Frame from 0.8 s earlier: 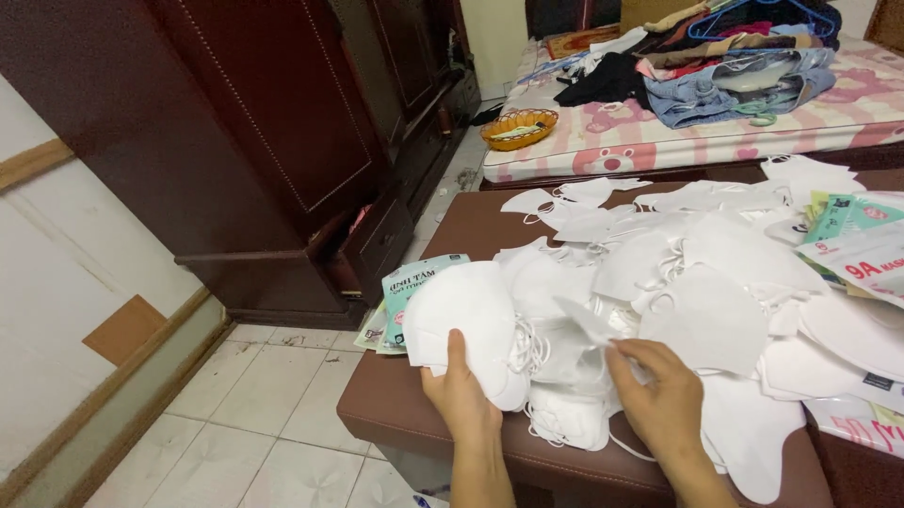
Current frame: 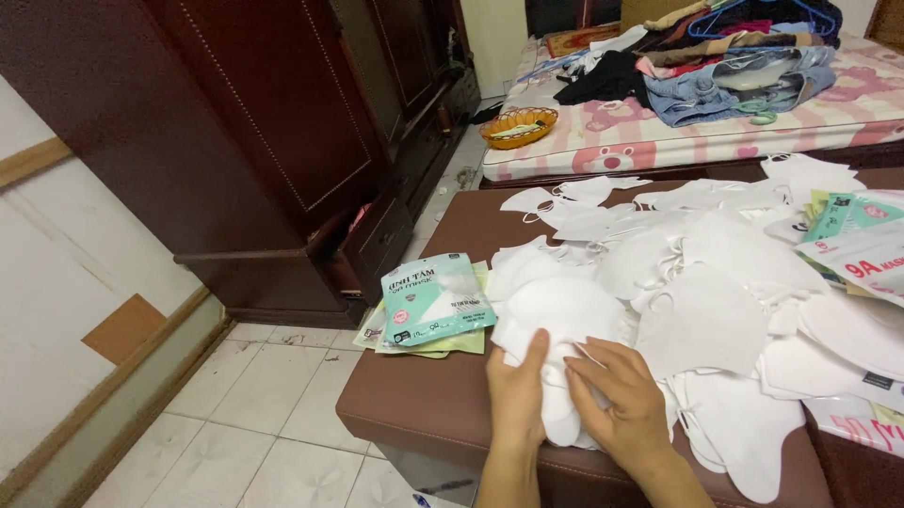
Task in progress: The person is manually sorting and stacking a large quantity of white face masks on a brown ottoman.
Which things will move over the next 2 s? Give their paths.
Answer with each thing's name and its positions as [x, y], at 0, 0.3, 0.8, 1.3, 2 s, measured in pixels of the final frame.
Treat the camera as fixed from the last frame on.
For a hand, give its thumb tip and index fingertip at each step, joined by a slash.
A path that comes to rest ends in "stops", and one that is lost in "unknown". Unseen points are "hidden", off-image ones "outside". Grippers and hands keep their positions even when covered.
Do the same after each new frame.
stack of white face masks: [554, 346] [498, 338] [519, 330] [591, 401] [484, 336]
white face mask: [702, 323] [702, 323] [688, 326] [622, 339] [480, 314]
left hand: [542, 333]/[535, 319] [477, 327]/[465, 317] [501, 324]/[487, 309] [596, 357]/[601, 348] [450, 333]/[442, 319]
right hand: [573, 375]/[568, 363] [688, 333]/[718, 306] [723, 340]/[745, 300] [624, 355]/[623, 353] [548, 451]/[555, 377]

